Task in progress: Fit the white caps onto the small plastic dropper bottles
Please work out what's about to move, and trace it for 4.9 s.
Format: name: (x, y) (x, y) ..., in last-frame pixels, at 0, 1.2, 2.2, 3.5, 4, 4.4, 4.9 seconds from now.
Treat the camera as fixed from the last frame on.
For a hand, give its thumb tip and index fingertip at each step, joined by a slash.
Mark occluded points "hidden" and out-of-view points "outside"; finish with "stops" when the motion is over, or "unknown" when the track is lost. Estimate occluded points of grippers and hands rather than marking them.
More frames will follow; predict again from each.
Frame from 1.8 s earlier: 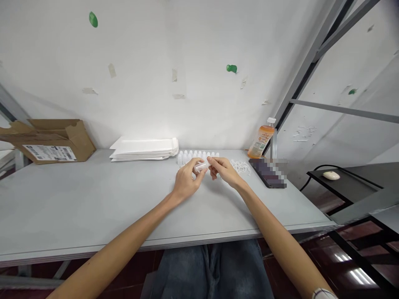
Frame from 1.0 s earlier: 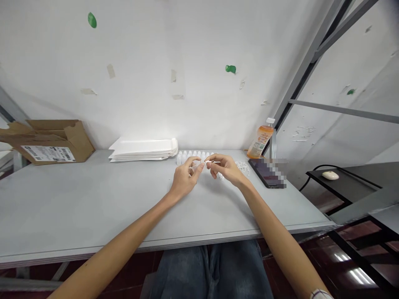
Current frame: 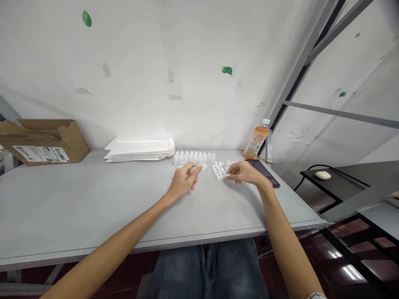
left hand: (202, 167)/(201, 172) (204, 171)/(205, 172) (195, 167)/(200, 160) (199, 170)/(204, 165) stops
right hand: (226, 177)/(229, 177) (224, 163)/(229, 171) (202, 165)/(197, 162) (207, 168)/(198, 168) (207, 167)/(198, 166) (207, 167)/(198, 166) (208, 164)/(199, 163)

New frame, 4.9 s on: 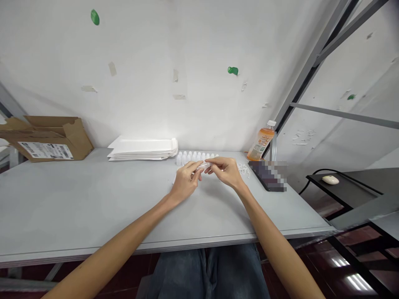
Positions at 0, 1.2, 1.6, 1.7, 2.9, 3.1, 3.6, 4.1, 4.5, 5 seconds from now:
small translucent dropper bottle: (201, 168) (201, 169) (202, 169) (202, 169) (201, 165) (203, 166) (203, 167) (203, 169) (213, 160) (213, 159)
left hand: (203, 169)/(207, 163) (204, 166)/(197, 179) (204, 167)/(198, 179) (205, 166)/(198, 179) (203, 166)/(204, 169) (204, 167)/(206, 170) (204, 168)/(206, 170) (204, 170)/(205, 168) (204, 168)/(204, 163) (178, 154)/(177, 158)
right hand: (212, 166)/(203, 164) (210, 170)/(205, 172) stops

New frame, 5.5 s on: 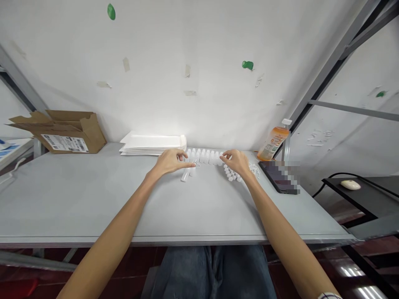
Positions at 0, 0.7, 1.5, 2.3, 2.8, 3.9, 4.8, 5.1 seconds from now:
small translucent dropper bottle: (184, 157) (193, 153) (199, 160) (198, 163) (197, 161) (199, 162) stops
white bottle cap: hidden (195, 150) (205, 162) (203, 161) (202, 159) (207, 162) stops
left hand: (194, 165)/(187, 161) (198, 155)/(195, 156) (209, 168)/(203, 159) (205, 161)/(204, 163) (204, 159)/(203, 160) (205, 164)/(202, 161) (208, 165)/(203, 163) (208, 163)/(205, 163)
right hand: (223, 157)/(222, 157) (227, 147)/(227, 154) (209, 160)/(207, 162) (208, 161)/(203, 162) (214, 160)/(208, 161) (206, 159)/(206, 166) stops

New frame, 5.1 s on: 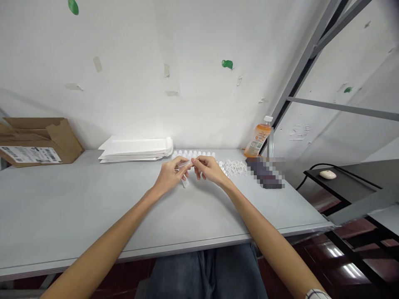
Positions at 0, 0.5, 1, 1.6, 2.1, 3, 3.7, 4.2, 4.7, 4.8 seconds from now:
small translucent dropper bottle: (185, 166) (186, 165) (187, 165) (187, 164) (187, 165) (188, 161) (187, 161) (183, 161) (179, 158) (179, 158)
white bottle cap: (193, 163) (194, 162) (194, 163) (194, 162) (193, 162) (197, 159) (195, 159) (194, 159) (209, 154) (215, 157)
left hand: (193, 165)/(191, 165) (193, 168)/(193, 162) (193, 167)/(194, 164) (192, 165)/(194, 163) (191, 162)/(193, 168) (194, 163)/(192, 159) (192, 163)/(188, 158) (188, 158)/(187, 162) stops
right hand: (191, 159)/(194, 168) (193, 157)/(197, 167) (193, 158)/(199, 166) (192, 156)/(198, 165) (191, 157)/(198, 167) (195, 154)/(200, 165) (194, 155)/(199, 164) (192, 159)/(195, 160) (208, 155)/(209, 155) (214, 158)/(215, 159)

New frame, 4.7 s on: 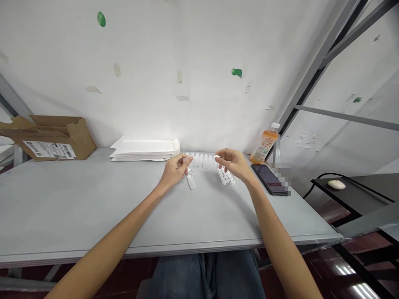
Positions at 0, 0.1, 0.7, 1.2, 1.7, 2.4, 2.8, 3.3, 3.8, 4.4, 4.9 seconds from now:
small translucent dropper bottle: (187, 160) (187, 160) (188, 162) (190, 163) (196, 167) (201, 171) stops
white bottle cap: (217, 158) (223, 161) (230, 185) stops
left hand: (193, 158)/(192, 163) (194, 159)/(192, 164) (195, 160)/(193, 166) (197, 161)/(194, 166) (200, 167)/(198, 167) (204, 172)/(203, 169) (205, 173)/(205, 172) (204, 173)/(205, 172) (204, 174)/(205, 173) (204, 174)/(207, 171) (204, 173)/(206, 169)
right hand: (215, 159)/(216, 159) (221, 162)/(221, 163) (232, 189)/(231, 185) (233, 184)/(233, 184) (213, 166)/(213, 168) (208, 171)/(205, 171) (209, 173)/(205, 171) (209, 172)/(204, 172) (209, 173)/(204, 173) (210, 172)/(204, 173) (212, 170)/(204, 171)

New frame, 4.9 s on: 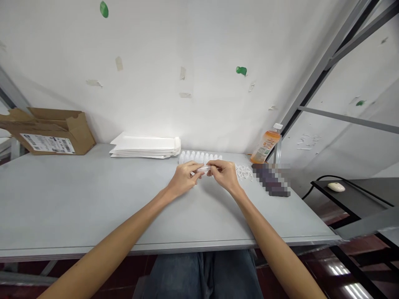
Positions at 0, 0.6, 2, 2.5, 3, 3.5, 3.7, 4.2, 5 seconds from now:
small white plastic seal ring: (208, 168) (206, 166) (207, 168) (212, 162) (246, 163) (236, 167) (236, 166) hidden hidden
right hand: (213, 169)/(205, 170) (211, 169)/(204, 168) (210, 170)/(203, 168) (212, 162)/(209, 162) (246, 162)/(244, 161) (238, 164)/(237, 167) (238, 165)/(237, 167) (243, 158)/(243, 161) (210, 161)/(209, 165)

